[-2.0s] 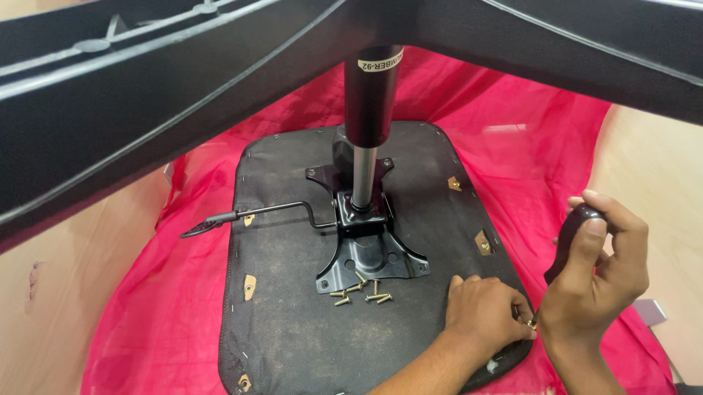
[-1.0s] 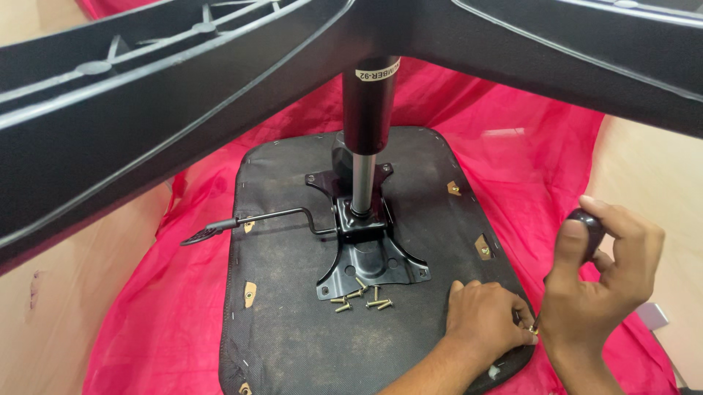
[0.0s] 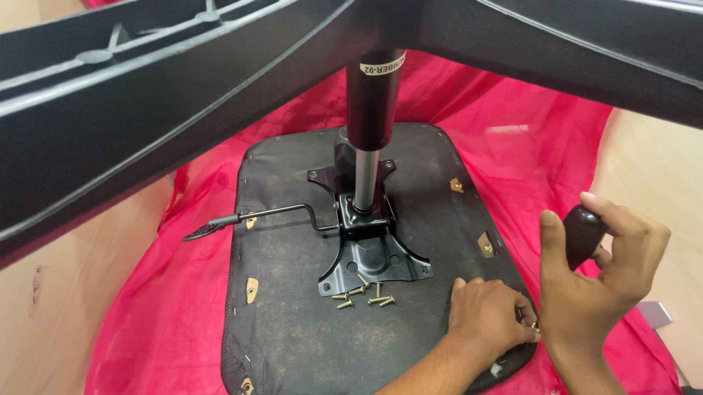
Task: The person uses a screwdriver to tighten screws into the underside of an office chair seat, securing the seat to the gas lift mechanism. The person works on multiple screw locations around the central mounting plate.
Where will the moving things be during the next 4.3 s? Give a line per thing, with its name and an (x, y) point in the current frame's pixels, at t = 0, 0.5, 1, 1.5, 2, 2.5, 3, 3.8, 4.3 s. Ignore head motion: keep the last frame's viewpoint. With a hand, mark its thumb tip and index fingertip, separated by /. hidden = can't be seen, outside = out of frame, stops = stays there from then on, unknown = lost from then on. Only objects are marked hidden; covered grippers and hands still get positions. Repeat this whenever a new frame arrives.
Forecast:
black-handled screwdriver: (578, 244) (577, 240) (580, 238) (570, 239) (568, 241) (566, 243) (563, 244) (571, 241) (571, 241)
right hand: (549, 217)/(584, 202) (556, 217)/(583, 198) (559, 212)/(584, 196) (580, 212)/(601, 189) (582, 219)/(604, 198) (587, 220)/(594, 200) (575, 214)/(582, 200) (587, 215)/(603, 191) (583, 217)/(599, 194)

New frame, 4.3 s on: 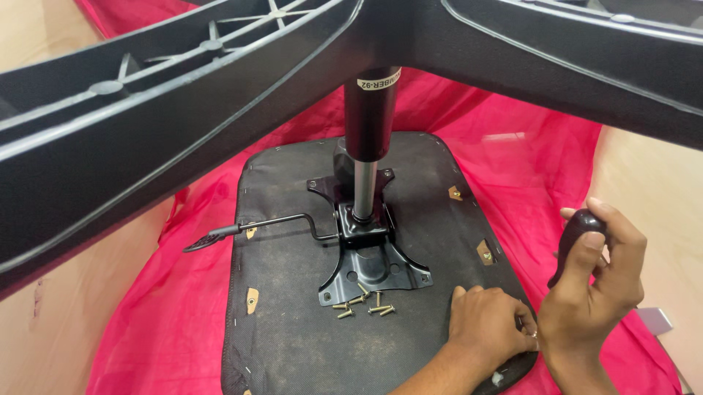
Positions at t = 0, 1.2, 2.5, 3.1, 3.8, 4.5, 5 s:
black-handled screwdriver: (567, 249) (578, 249) (590, 256) (599, 268) (604, 269) (617, 256) (627, 249)
left hand: (536, 349)/(526, 334) (536, 349)/(526, 335) (543, 347)/(530, 331) (552, 346)/(531, 328) (544, 337)/(536, 331) (541, 342)/(538, 330) (538, 349)/(532, 333)
right hand: (579, 226)/(595, 202) (553, 224)/(584, 208) (629, 236)/(626, 217) (641, 252)/(639, 230) (651, 249)/(646, 225) (603, 231)/(628, 225) (606, 229)/(630, 216)

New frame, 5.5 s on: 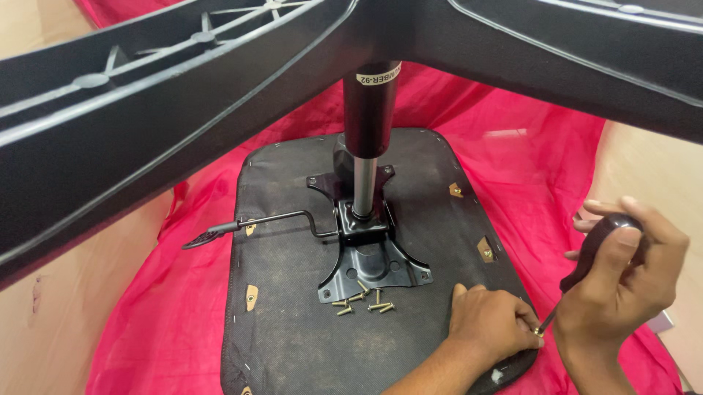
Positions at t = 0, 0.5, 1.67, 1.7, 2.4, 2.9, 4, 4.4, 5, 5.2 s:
black-handled screwdriver: (588, 257) (579, 258) (581, 258) (580, 258) (602, 240) (574, 250) (588, 245) (590, 246) (596, 245) (578, 254)
right hand: (608, 228)/(610, 209) (595, 221)/(603, 201) (589, 212)/(616, 187) (583, 212)/(611, 187) (587, 215)/(605, 194) (594, 216)/(610, 191) (559, 220)/(601, 206) (558, 220)/(599, 205) (574, 219)/(602, 208) (598, 220)/(607, 205)

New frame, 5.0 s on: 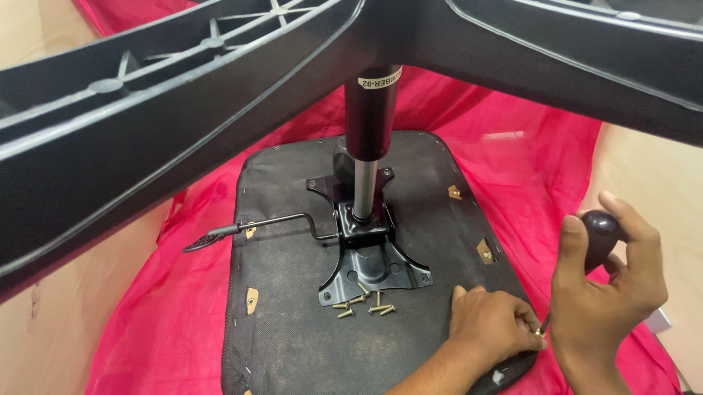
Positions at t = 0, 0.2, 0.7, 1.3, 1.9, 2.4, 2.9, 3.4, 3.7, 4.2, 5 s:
black-handled screwdriver: (594, 247) (576, 255) (580, 259) (593, 252) (598, 242) (574, 251) (575, 250) (577, 258) (597, 239) (575, 253) (595, 248)
right hand: (572, 221)/(600, 209) (596, 222)/(605, 206) (600, 221)/(611, 203) (572, 221)/(600, 208) (578, 217)/(600, 198) (599, 221)/(607, 192) (592, 224)/(604, 201) (598, 225)/(594, 207) (577, 215)/(611, 201) (598, 218)/(609, 197) (574, 221)/(595, 212)

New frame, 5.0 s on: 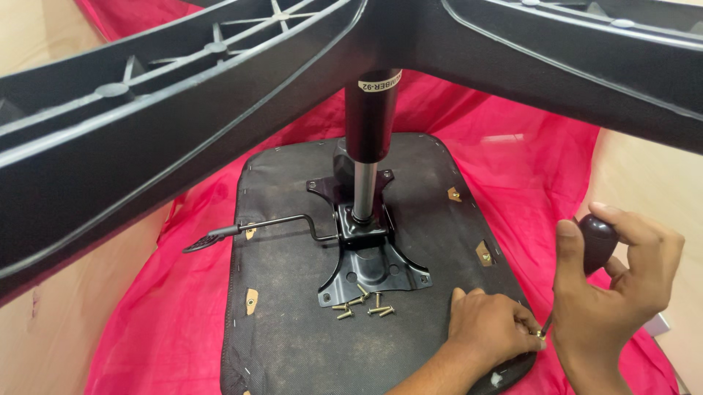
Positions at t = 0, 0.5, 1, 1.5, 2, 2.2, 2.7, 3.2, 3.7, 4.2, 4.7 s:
black-handled screwdriver: (593, 250) (607, 249) (592, 272) (596, 256) (537, 257) (525, 261) (528, 245) (551, 235) (550, 245) (547, 245) (538, 246)
brass screw: (540, 335) (540, 333) (534, 329) (512, 296) hidden hidden hidden hidden hidden hidden hidden
left hand: (543, 349)/(533, 333) (543, 348)/(531, 332) (544, 345)/(524, 332) (520, 308)/(504, 302) (397, 293)/(403, 276) (388, 292)/(389, 282) (390, 302)/(386, 291) (397, 312)/(393, 282) stops
right hand: (572, 223)/(594, 215) (595, 233)/(607, 221) (651, 244)/(626, 227) (653, 230)/(663, 209) (559, 228)/(586, 218) (542, 226)/(565, 217) (509, 234)/(552, 200) (560, 228)/(608, 214) (560, 226)/(609, 208) (555, 229)/(603, 207) (541, 226)/(589, 212)

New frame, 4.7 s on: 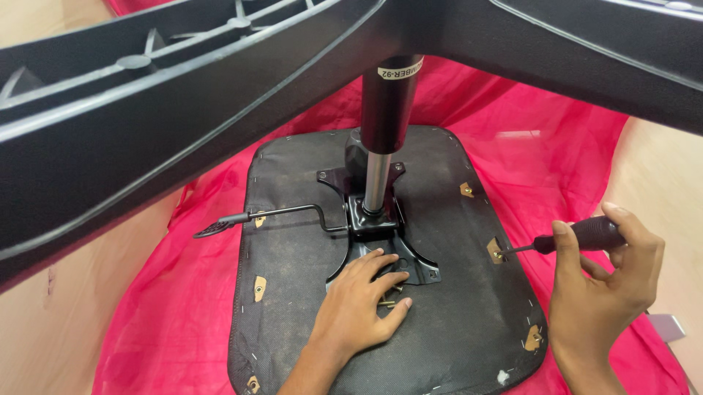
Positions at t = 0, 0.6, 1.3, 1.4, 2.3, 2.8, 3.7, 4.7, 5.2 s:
black-handled screwdriver: (552, 242) (549, 222) (556, 222) (557, 222) (549, 221) (545, 220) stops
right hand: (556, 223)/(606, 209) (561, 192)/(597, 167) (573, 194)/(585, 174) (579, 199)/(593, 177) (561, 194)/(591, 165) (556, 200)/(584, 173) (560, 195)/(584, 169) (561, 202)/(587, 173) (557, 193)/(577, 171)

